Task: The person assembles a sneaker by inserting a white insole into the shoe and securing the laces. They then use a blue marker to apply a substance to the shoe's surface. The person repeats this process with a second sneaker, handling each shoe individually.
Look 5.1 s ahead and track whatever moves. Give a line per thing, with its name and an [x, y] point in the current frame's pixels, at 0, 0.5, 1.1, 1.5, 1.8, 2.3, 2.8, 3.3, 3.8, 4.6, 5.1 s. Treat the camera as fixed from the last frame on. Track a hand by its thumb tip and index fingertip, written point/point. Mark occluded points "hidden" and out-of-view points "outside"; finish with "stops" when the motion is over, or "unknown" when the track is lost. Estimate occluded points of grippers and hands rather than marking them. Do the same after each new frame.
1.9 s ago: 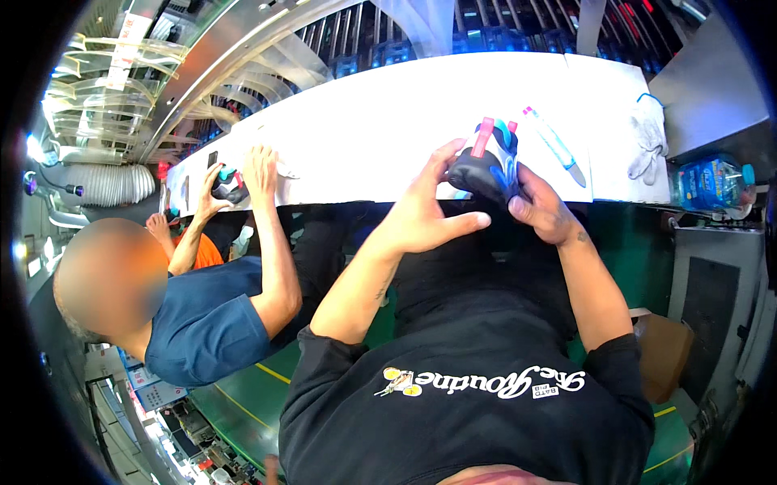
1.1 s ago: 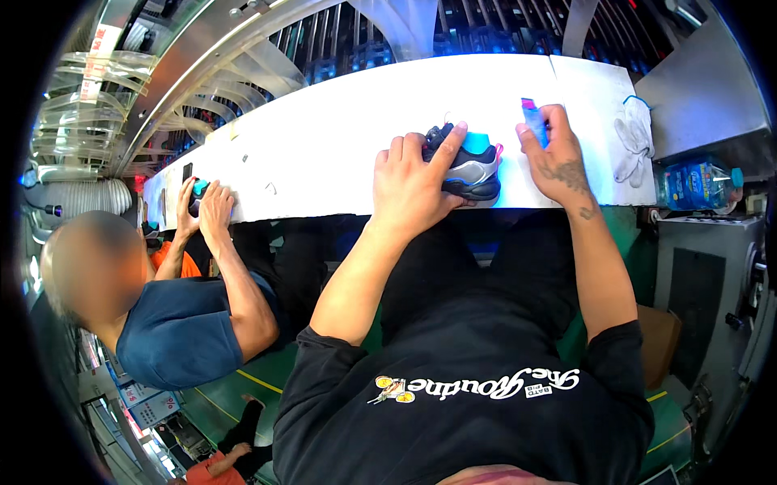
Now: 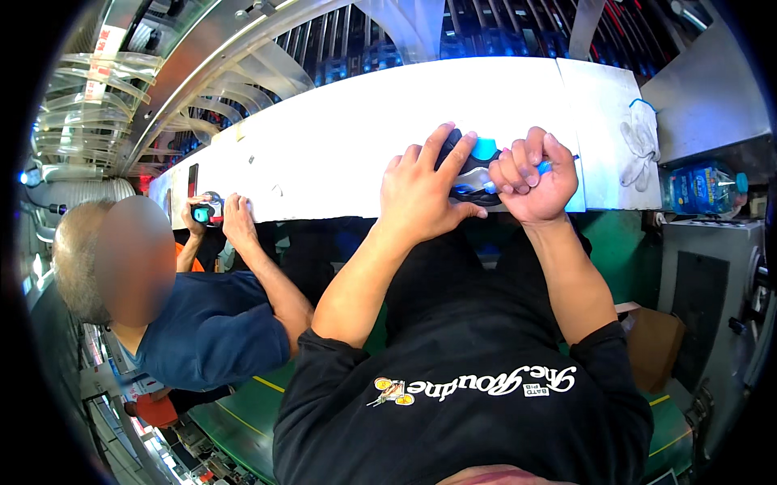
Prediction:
black and grey sneaker with teal last and red tabs: [471, 172] [469, 172] [476, 176] [476, 179] [472, 179] [474, 178] [473, 180] [470, 184] [479, 176] [498, 181] [490, 199]
blue pen-like tool with pink end: [534, 171] [523, 175] [555, 154] [546, 157] [536, 151] [537, 165] [528, 183] [555, 137] [545, 150] stops
left hand: [474, 212]/[472, 135] [473, 209]/[473, 147] [476, 210]/[476, 155] [489, 211]/[475, 158] [488, 213]/[477, 162] [485, 209]/[475, 162] [486, 207]/[477, 161] [489, 219]/[465, 162] [476, 201]/[466, 150] [501, 222]/[470, 130] [478, 233]/[489, 144]
right hand: [552, 134]/[539, 162] [571, 127]/[557, 153] [574, 109]/[560, 140] [571, 105]/[558, 135] [549, 98]/[544, 132] [563, 117]/[553, 146] [562, 138]/[548, 167] [528, 145]/[545, 129] [461, 215]/[488, 133] [523, 194]/[519, 137] [493, 239]/[490, 141]

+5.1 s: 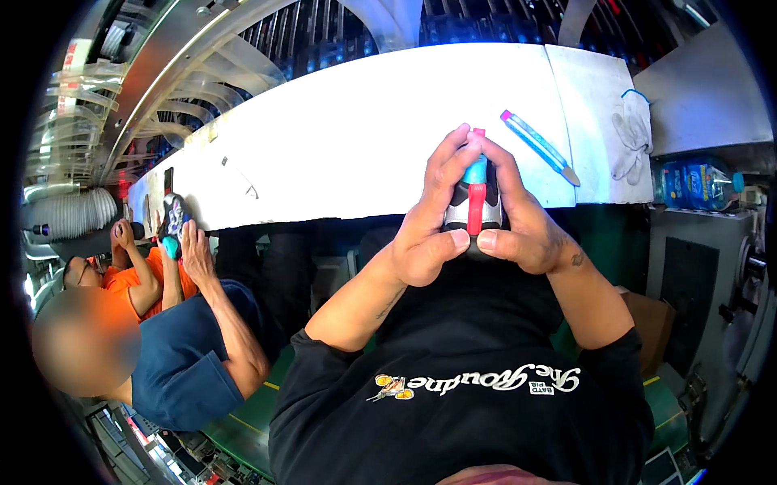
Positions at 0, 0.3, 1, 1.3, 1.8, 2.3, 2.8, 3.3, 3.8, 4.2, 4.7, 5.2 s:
black and grey sneaker with teal last and red tabs: [475, 200] [444, 183] [416, 215] [421, 205] [339, 140] [338, 140] [338, 140] [391, 174] [381, 165] [343, 155] [343, 152] [342, 138]
left hand: [463, 238]/[473, 140] [414, 197]/[434, 127] [396, 206]/[396, 184] [395, 193]/[400, 173] [334, 154]/[311, 142] [339, 160]/[310, 143] [337, 157]/[310, 146] [371, 182]/[362, 174] [351, 172]/[346, 166] [351, 188]/[316, 173] [355, 180]/[318, 157] [348, 166]/[317, 145]
right hand: [479, 243]/[474, 136] [448, 225]/[452, 127] [470, 197]/[470, 169] [528, 153]/[544, 131] stops

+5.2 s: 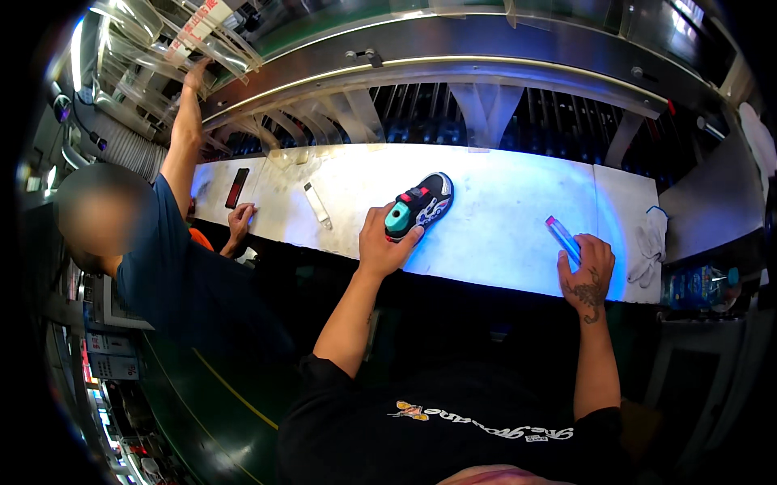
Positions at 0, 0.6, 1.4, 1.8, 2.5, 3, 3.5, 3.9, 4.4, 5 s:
black and grey sneaker with teal last and red tabs: [420, 206] [380, 104] hidden hidden [267, 38] outside hidden hidden hidden hidden
left hand: [419, 230]/[398, 204] [391, 166]/[366, 151] [384, 116]/[357, 104] [382, 102]/[353, 91] [239, 57]/[245, 46] outside/[339, 5] [432, 224]/[414, 209] [430, 224]/[413, 210] stops

